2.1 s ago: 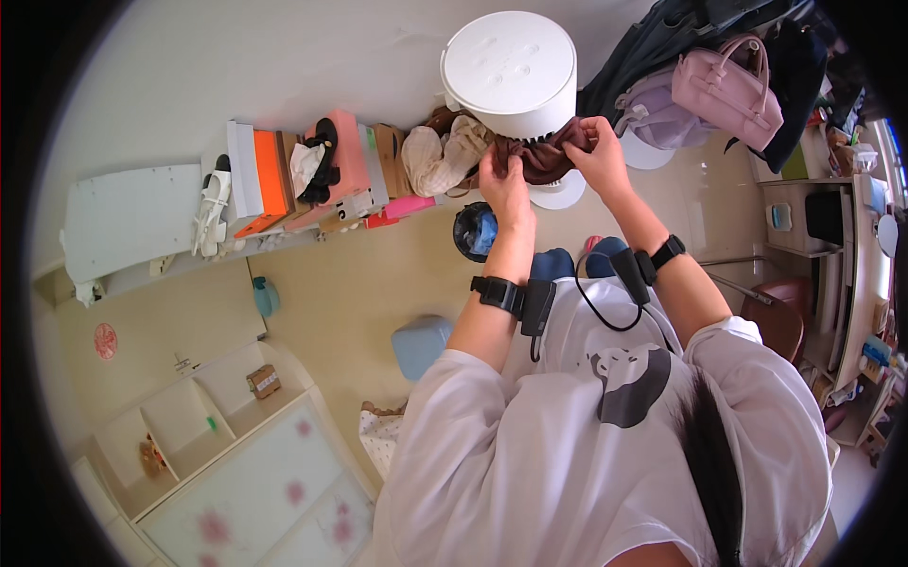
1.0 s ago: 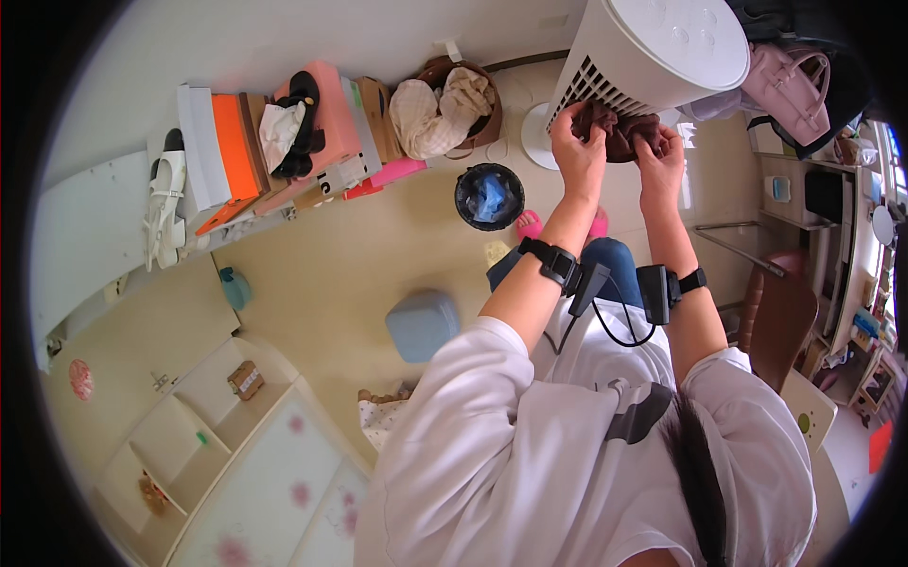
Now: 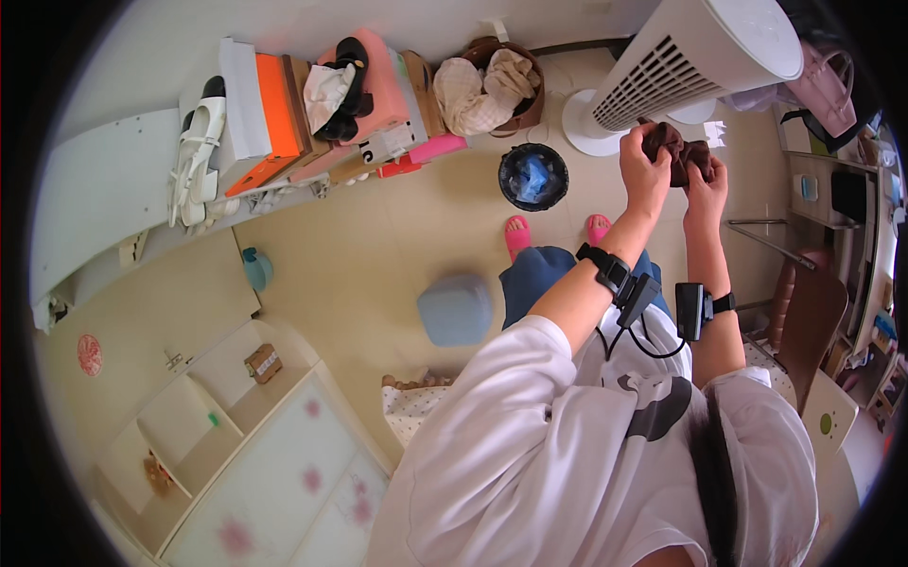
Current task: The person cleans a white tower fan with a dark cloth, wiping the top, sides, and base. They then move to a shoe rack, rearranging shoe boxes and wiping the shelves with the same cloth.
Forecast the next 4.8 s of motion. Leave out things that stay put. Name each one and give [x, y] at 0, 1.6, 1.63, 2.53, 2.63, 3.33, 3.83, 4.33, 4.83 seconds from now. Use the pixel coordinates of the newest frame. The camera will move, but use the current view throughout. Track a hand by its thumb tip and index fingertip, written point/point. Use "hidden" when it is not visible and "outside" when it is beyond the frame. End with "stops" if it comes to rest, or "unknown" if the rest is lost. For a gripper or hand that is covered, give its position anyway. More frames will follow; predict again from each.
dark brown cloth: [678, 153] [652, 264] [654, 265] [666, 284] [662, 283] [659, 293] [668, 282] [667, 228] [673, 169]
left hand: [662, 151]/[651, 129] [639, 265]/[636, 245] [643, 266]/[641, 246] [656, 287]/[656, 268] [652, 284]/[651, 266] [653, 291]/[652, 273] [659, 276]/[658, 255] [659, 216]/[658, 195] [660, 156]/[651, 131]
right hand: [689, 161]/[699, 154] [661, 270]/[670, 258] [664, 271]/[673, 259] [672, 287]/[679, 278] [669, 287]/[676, 277] [669, 297]/[676, 287] [678, 289]/[687, 279] [674, 242]/[687, 235] [692, 188]/[709, 182]

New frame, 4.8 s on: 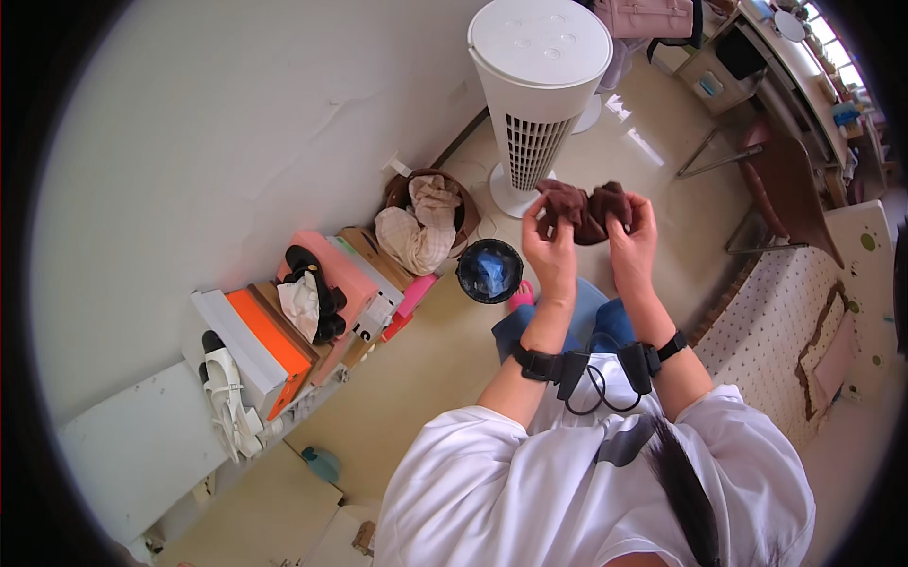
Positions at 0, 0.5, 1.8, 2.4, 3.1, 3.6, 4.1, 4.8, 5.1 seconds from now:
dark brown cloth: [585, 211] [555, 144] [544, 171] [549, 174] [535, 121] [544, 153] [534, 159] [546, 142] [569, 133]
left hand: [568, 212]/[549, 196] [537, 158]/[518, 153] [526, 179]/[513, 176] [529, 176]/[512, 171] [512, 125]/[498, 117] [519, 157]/[505, 149] [513, 164]/[499, 154] [522, 146]/[507, 138] [568, 149]/[550, 139]
right hand: [610, 211]/[620, 194] [575, 123]/[579, 109] [564, 158]/[568, 146] [574, 175]/[579, 153] [559, 112]/[567, 100] [566, 141]/[573, 133] [553, 150]/[560, 141] [565, 133]/[576, 126] [590, 107]/[601, 101]

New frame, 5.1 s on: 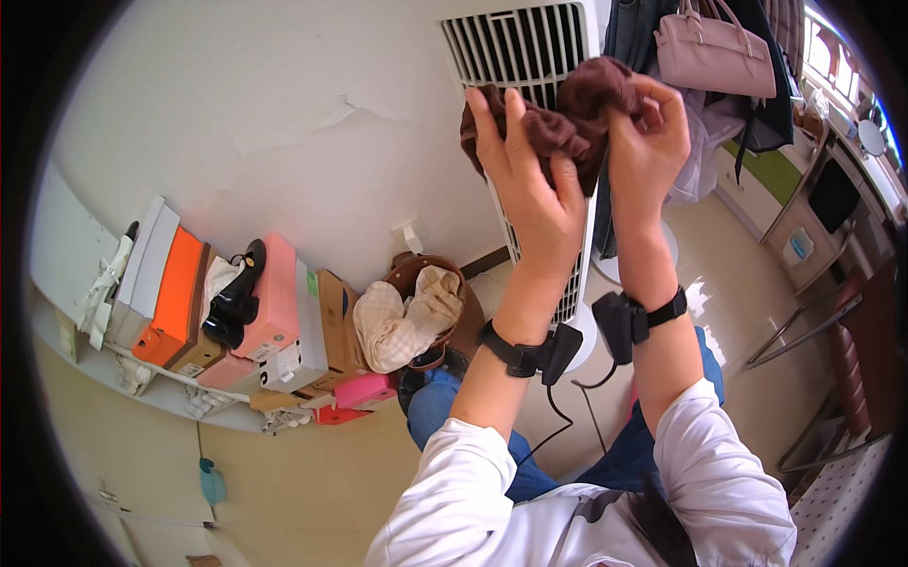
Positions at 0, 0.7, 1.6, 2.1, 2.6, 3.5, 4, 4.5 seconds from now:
dark brown cloth: [565, 120] [568, 223] [488, 187] [511, 269] [543, 289] [547, 311] [488, 202] [520, 245]
white tower fan: [542, 177] [542, 177] [548, 181] [542, 191] [560, 204] [549, 201] [556, 180] [541, 165]
left hand: [557, 141]/[510, 95] [547, 234]/[526, 196] [467, 166]/[467, 160] [501, 255]/[496, 254] [535, 291]/[510, 278] [528, 305]/[539, 290] [474, 188]/[484, 176] [534, 241]/[504, 232]
right hand: [611, 95]/[628, 82] [592, 225]/[596, 209] [570, 161]/[609, 121] [593, 158]/[594, 118] [619, 164]/[597, 139] [582, 279]/[598, 252] [601, 193]/[602, 172] [592, 148]/[562, 152]

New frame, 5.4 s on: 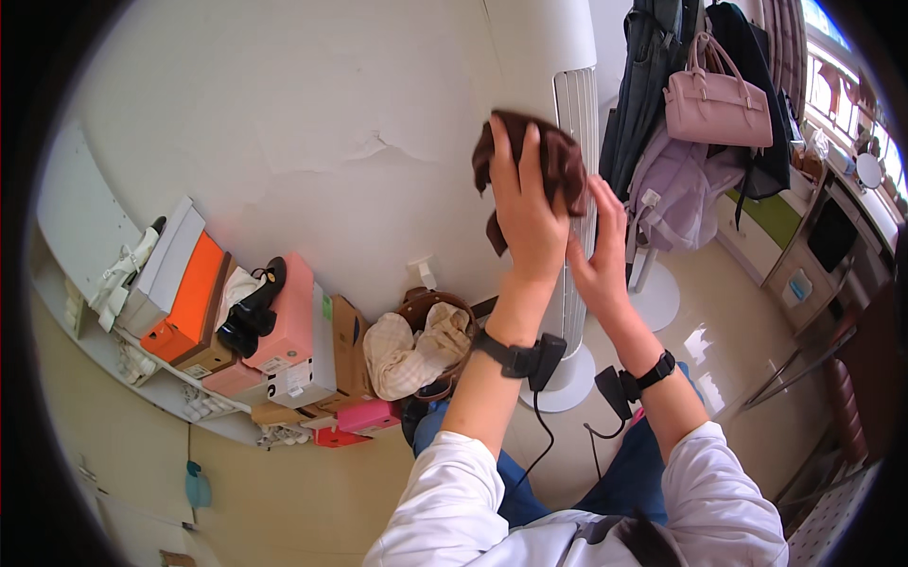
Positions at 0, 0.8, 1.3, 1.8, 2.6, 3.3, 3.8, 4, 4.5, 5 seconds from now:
dark brown cloth: [539, 164] [545, 179] [553, 160] [553, 72] [515, 267] [564, 273] [540, 195] [526, 108] [526, 208] [540, 261]
white tower fan: [559, 198] [553, 194] [553, 194] [553, 194] [552, 208] [565, 190] [562, 159] [574, 251] stops
left hand: [564, 167]/[530, 125] [553, 193]/[531, 136] [588, 198]/[550, 122] [574, 104]/[550, 27] [514, 261]/[509, 251] [584, 269]/[559, 257] [561, 197]/[540, 172] [547, 106]/[526, 90] [534, 200]/[535, 190] [551, 257]/[545, 246]
right hand: [579, 230]/[595, 183] [563, 238]/[574, 209] [592, 179]/[590, 144] [606, 118]/[623, 62] [587, 240]/[607, 209] [614, 182]/[587, 182] [597, 208]/[615, 176] [581, 195]/[602, 135] [578, 223]/[601, 175] [582, 280]/[606, 238]

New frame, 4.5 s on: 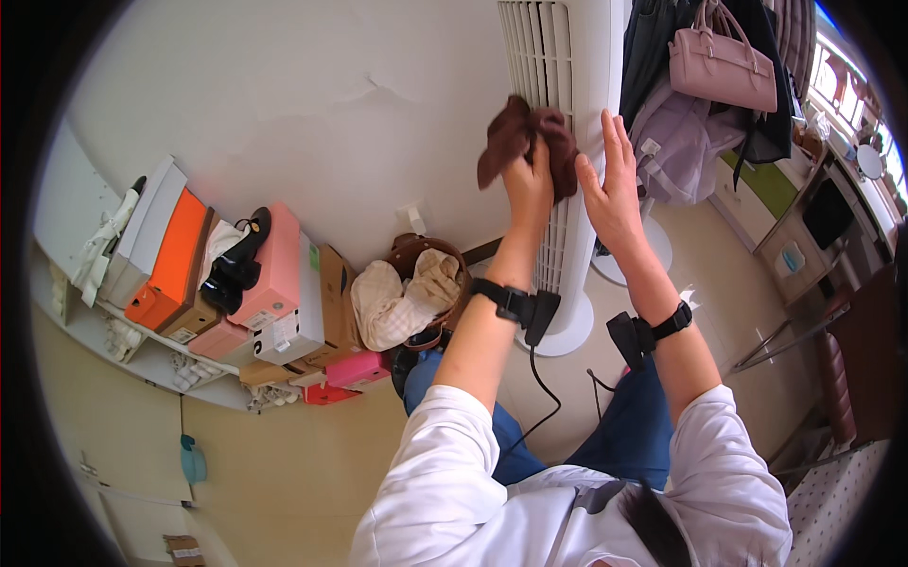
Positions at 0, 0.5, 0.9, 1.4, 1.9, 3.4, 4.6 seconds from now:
dark brown cloth: [526, 143] [538, 200] [543, 243] [540, 236] [540, 238] [568, 237] [589, 242]
left hand: [536, 135]/[536, 125] [550, 196]/[544, 185] [557, 236]/[549, 229] [558, 239]/[544, 227] [560, 240]/[545, 228] [585, 239]/[577, 209] [597, 240]/[597, 212]
right hand: [581, 159]/[606, 113] [582, 220]/[607, 180] [577, 258]/[598, 215] [560, 269]/[565, 258] [567, 261]/[564, 256] [593, 255]/[575, 257] [610, 252]/[586, 250]

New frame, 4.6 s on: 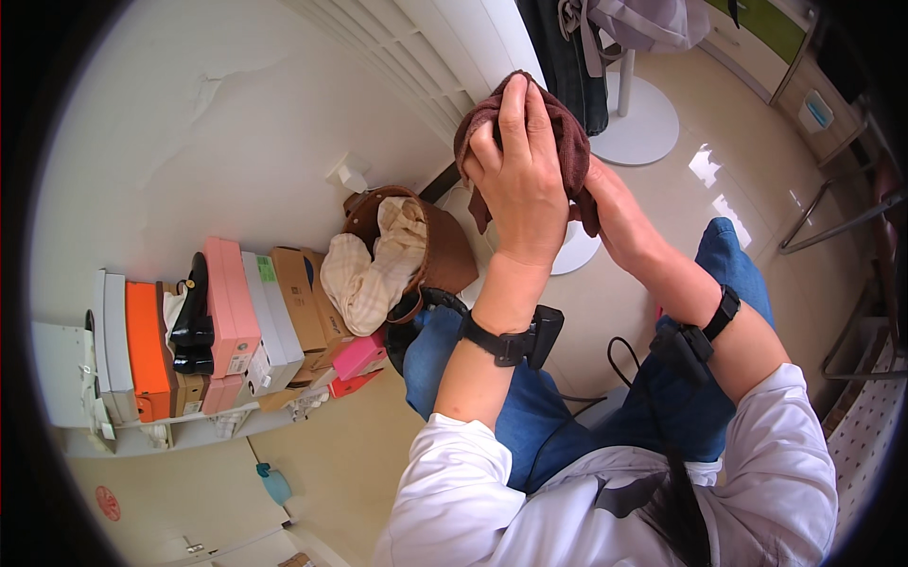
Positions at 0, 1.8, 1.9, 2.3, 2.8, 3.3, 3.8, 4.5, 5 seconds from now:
dark brown cloth: [539, 142] [484, 179] [482, 182] [457, 175] [498, 171] [422, 173] [474, 153] [490, 170] [522, 205]
white tower fan: [468, 60] [468, 60] [468, 60] [473, 108] [448, 63] [482, 122] [489, 82] [506, 114] [505, 122]
left hand: [552, 134]/[533, 91] [477, 169]/[450, 142] [471, 167]/[447, 143] [425, 147]/[444, 128] [480, 160]/[455, 135] [387, 158]/[400, 144] [443, 133]/[455, 124] [460, 150]/[475, 147] [504, 196]/[519, 190]
right hand: [578, 148]/[544, 151] [502, 198]/[498, 193] [507, 194]/[504, 190] [535, 139]/[552, 95] [539, 61]/[539, 47] [542, 61]/[539, 45] [555, 67]/[549, 47] [555, 128]/[572, 104] [555, 200]/[567, 193]

